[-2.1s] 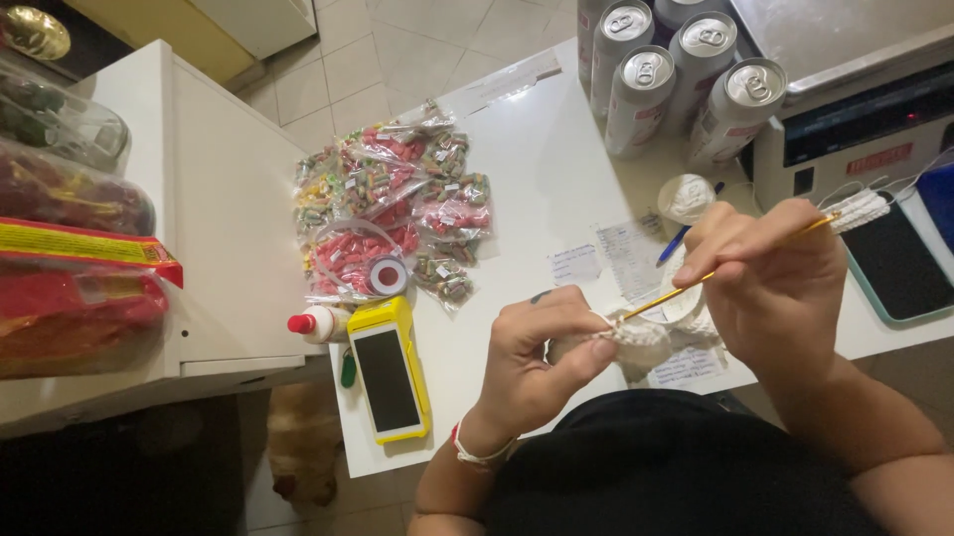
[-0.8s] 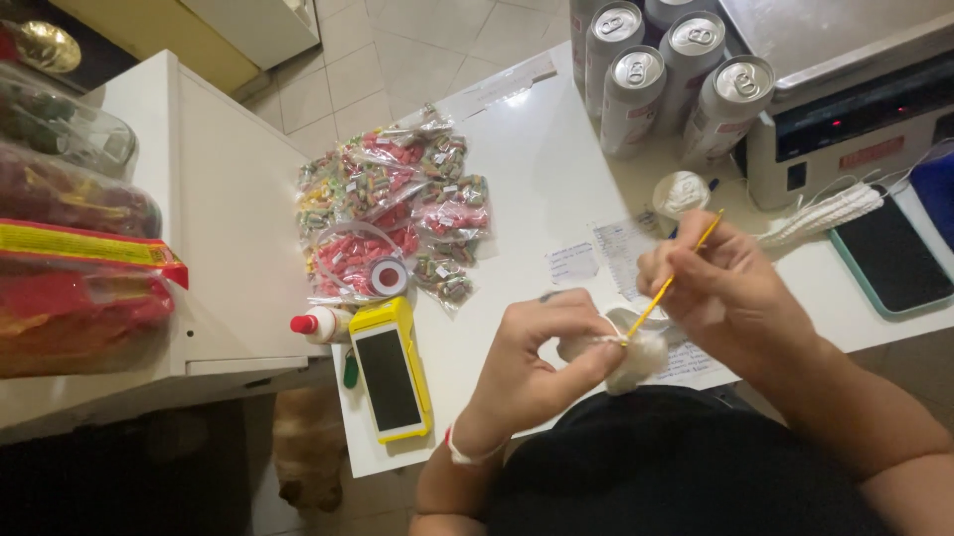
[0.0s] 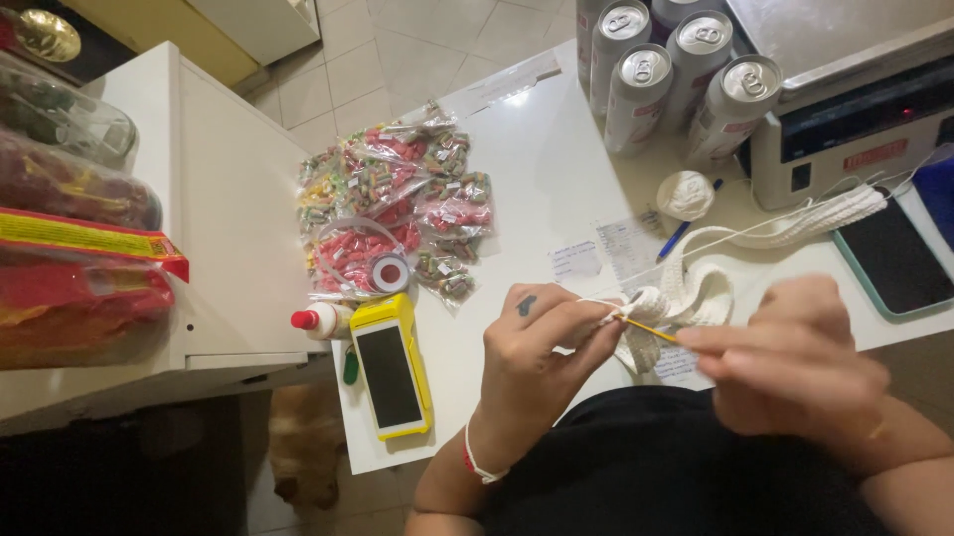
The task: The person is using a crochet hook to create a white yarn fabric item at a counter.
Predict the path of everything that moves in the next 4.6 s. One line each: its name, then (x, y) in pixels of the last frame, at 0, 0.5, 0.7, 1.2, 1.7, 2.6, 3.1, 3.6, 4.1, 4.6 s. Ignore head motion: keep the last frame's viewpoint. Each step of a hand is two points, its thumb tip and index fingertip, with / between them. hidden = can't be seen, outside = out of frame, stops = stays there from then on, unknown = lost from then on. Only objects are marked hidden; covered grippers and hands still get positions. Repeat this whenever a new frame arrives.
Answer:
gold crochet hook: (730, 360) (678, 305) (728, 276) (701, 332) (716, 275) (651, 273) (705, 260) (753, 287) (703, 363) (750, 297)
white crocheted strip: (671, 298) (639, 312) (643, 311) (649, 287) (647, 315) (634, 320) (657, 322) (670, 325) (668, 301) (672, 325)
left hand: (623, 317)/(612, 313) (615, 322)/(611, 302) (608, 317)/(603, 314) (598, 291)/(586, 290) (613, 326)/(614, 308) (623, 324)/(609, 341) (609, 331)/(603, 322) (613, 331)/(609, 322) (612, 325)/(605, 320) (612, 334)/(617, 315)
right hand: (709, 376)/(718, 357) (671, 321)/(695, 305) (707, 279)/(734, 271) (704, 342)/(694, 329) (699, 283)/(719, 271) (660, 264)/(659, 273) (700, 253)/(697, 263) (731, 272)/(763, 276) (671, 359)/(693, 348) (754, 301)/(767, 281)

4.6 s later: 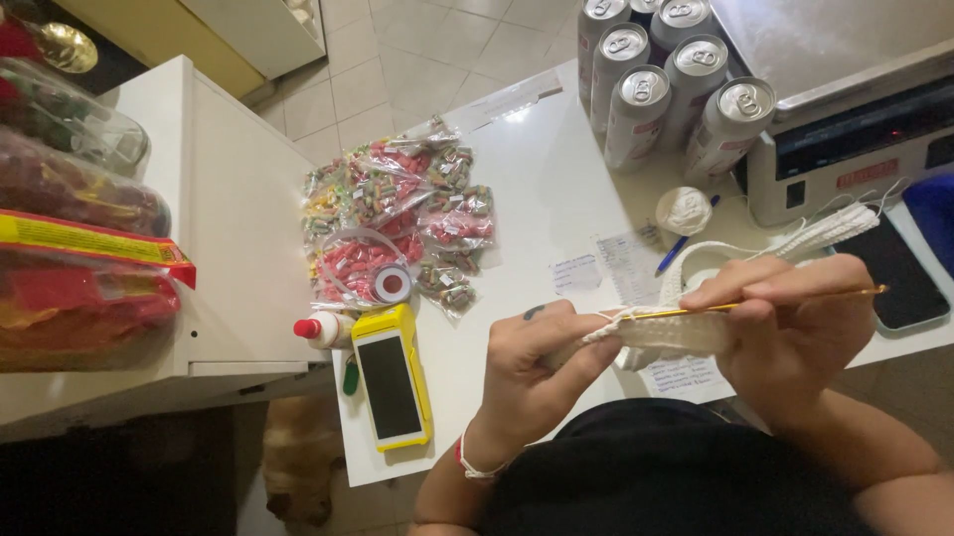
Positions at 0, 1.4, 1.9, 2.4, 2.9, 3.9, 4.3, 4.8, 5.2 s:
gold crochet hook: (745, 304) (743, 298) (684, 276) (740, 324) (653, 329) (684, 343) (767, 271) (828, 212) (726, 225)
white crocheted strip: (671, 331) (651, 338) (638, 332) (662, 302) (661, 289) (675, 294) (733, 314) (763, 310) (748, 297)
left hand: (612, 339)/(617, 321) (605, 362)/(613, 355) (622, 343)/(619, 340) (618, 331)/(620, 318) (610, 308)/(610, 302) (622, 301)/(611, 303) (684, 324)/(683, 297) (726, 325)/(727, 331) (727, 293)/(725, 289)
right hand: (749, 307)/(761, 289) (745, 303)/(754, 291) (690, 263)/(703, 276) (736, 319)/(766, 314) (650, 361)/(651, 350) (703, 370)/(690, 347) (773, 287)/(795, 268) (834, 210)/(837, 198) (728, 209)/(738, 208)

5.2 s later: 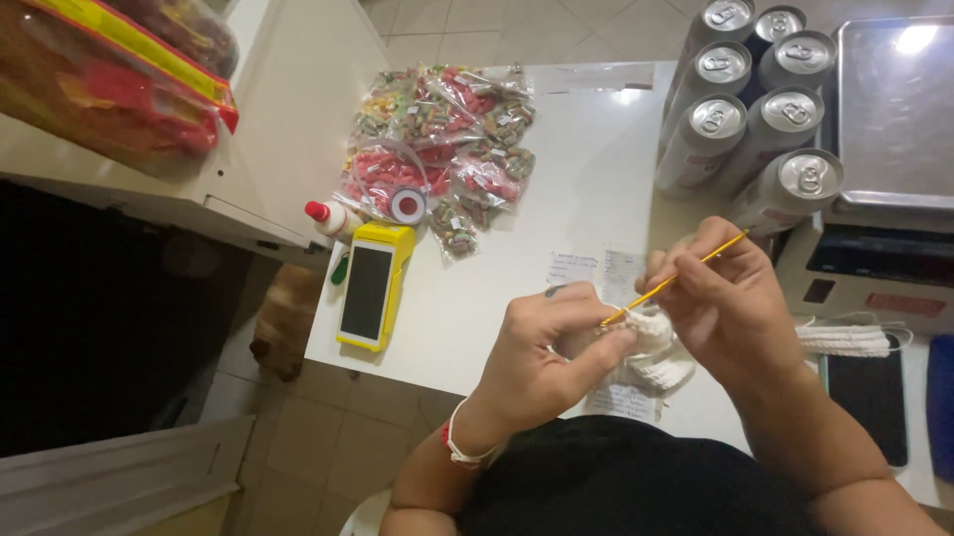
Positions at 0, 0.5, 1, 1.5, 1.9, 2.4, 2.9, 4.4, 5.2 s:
gold crochet hook: (674, 278) (655, 301) (618, 310) (713, 320) (769, 349) (662, 396) (759, 351) (737, 349) (764, 380)
white crocheted strip: (653, 347) (648, 357) (622, 372) (656, 380) (671, 389) (633, 382) (646, 392) (642, 413) (656, 387)
left hand: (631, 334)/(636, 331) (588, 371)/(602, 332) (584, 409)/(572, 392) (603, 383)/(624, 364) (609, 381)/(630, 354) (611, 370)/(615, 341) (608, 374)/(620, 350) (610, 409)/(624, 409) (620, 380)/(630, 361)
right hand: (683, 264)/(692, 268) (647, 293)/(642, 311) (618, 291)/(610, 307) (719, 308)/(718, 320) (773, 341)/(776, 335) (646, 395)/(674, 419) (762, 350)/(795, 342) (756, 342)/(761, 331) (760, 360)/(795, 372)

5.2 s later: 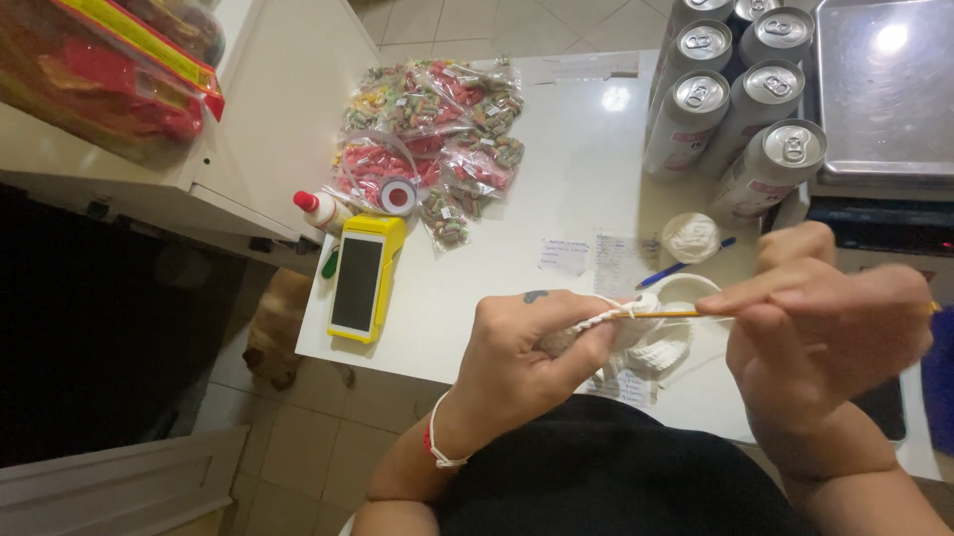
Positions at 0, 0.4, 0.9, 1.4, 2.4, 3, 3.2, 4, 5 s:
gold crochet hook: (760, 313) (747, 360) (749, 351) (708, 323) (669, 342) (754, 284) (753, 284) (658, 301) (705, 387)
white crocheted strip: (650, 333) (652, 323) (652, 323) (659, 325) (665, 305) (658, 335) (647, 352) (642, 346) (660, 322)
left hand: (613, 328)/(623, 309) (611, 316)/(623, 282) (611, 312)/(617, 276) (622, 325)/(632, 286) (622, 311)/(628, 278) (623, 356)/(632, 354) (618, 371)/(622, 376) (626, 351)/(611, 349) (622, 323)/(606, 320)
right hand: (755, 294)/(792, 299) (731, 356)/(773, 365) (730, 351)/(763, 351) (708, 340)/(716, 331) (666, 362)/(686, 367) (763, 290)/(773, 276) (761, 287)/(768, 274) (674, 298)/(651, 296) (682, 389)/(709, 386)

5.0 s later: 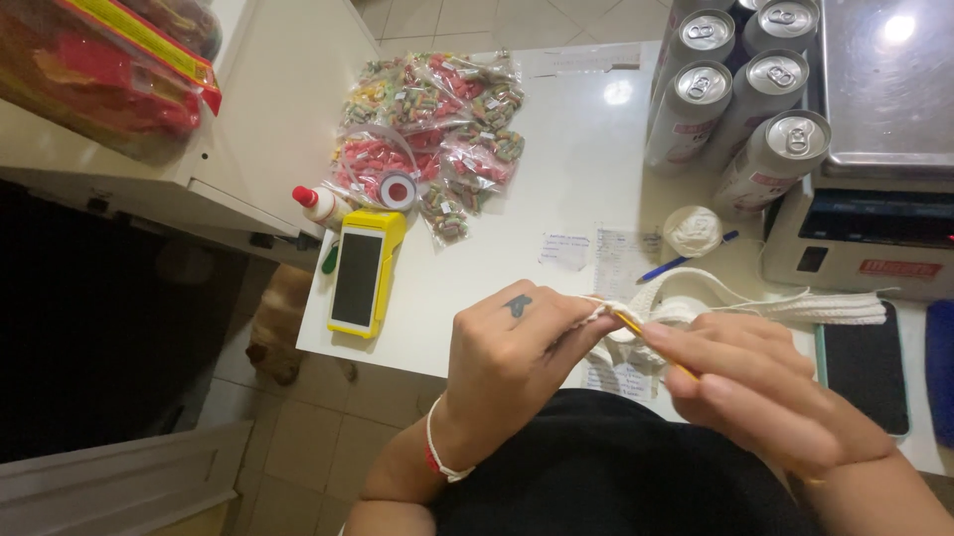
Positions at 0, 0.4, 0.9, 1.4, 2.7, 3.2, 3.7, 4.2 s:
gold crochet hook: (701, 381) (721, 316) (712, 278) (665, 359) (722, 275) (667, 279) (764, 304) (635, 309)
white crocheted strip: (656, 316) (666, 331) (625, 345) (637, 314) (630, 365) (635, 330) (644, 317) (624, 297)
left hand: (617, 317)/(601, 314) (619, 337)/(623, 324) (595, 345)/(597, 335) (601, 300)/(589, 291) (610, 376)/(610, 386) (622, 337)/(605, 343) (616, 324)/(608, 311) (603, 286)/(598, 282)
right hand: (677, 383)/(704, 380) (724, 324)/(744, 305) (728, 265)/(736, 267) (665, 372)/(683, 370) (734, 262)/(737, 257) (682, 269)/(688, 268) (750, 301)/(782, 291) (620, 332)/(641, 344)

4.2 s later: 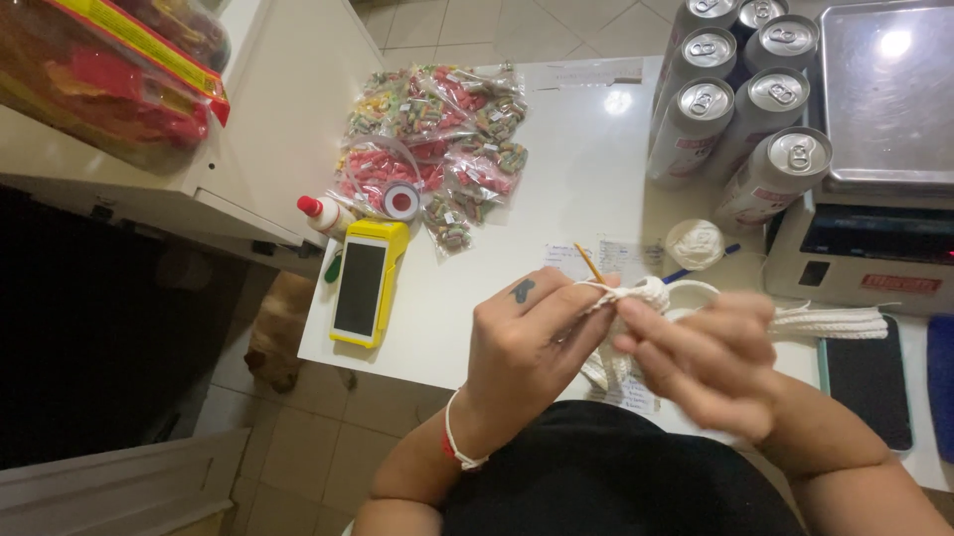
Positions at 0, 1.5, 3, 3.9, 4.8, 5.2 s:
gold crochet hook: (644, 325) (722, 241) (729, 301) (768, 211) (743, 220) (757, 213)
white crocheted strip: (634, 313) (648, 328) (640, 320) (653, 316) (649, 319) (649, 328)
left hand: (613, 302)/(607, 297) (625, 285)/(634, 273) (628, 265)/(623, 253) (633, 238)/(637, 235) (644, 250)/(651, 225) (638, 289)/(639, 286)
right hand: (628, 347)/(650, 360) (729, 238)/(743, 234) (705, 283)/(739, 303) (769, 204)/(793, 201) (733, 227)/(759, 228) (767, 207)/(774, 201)

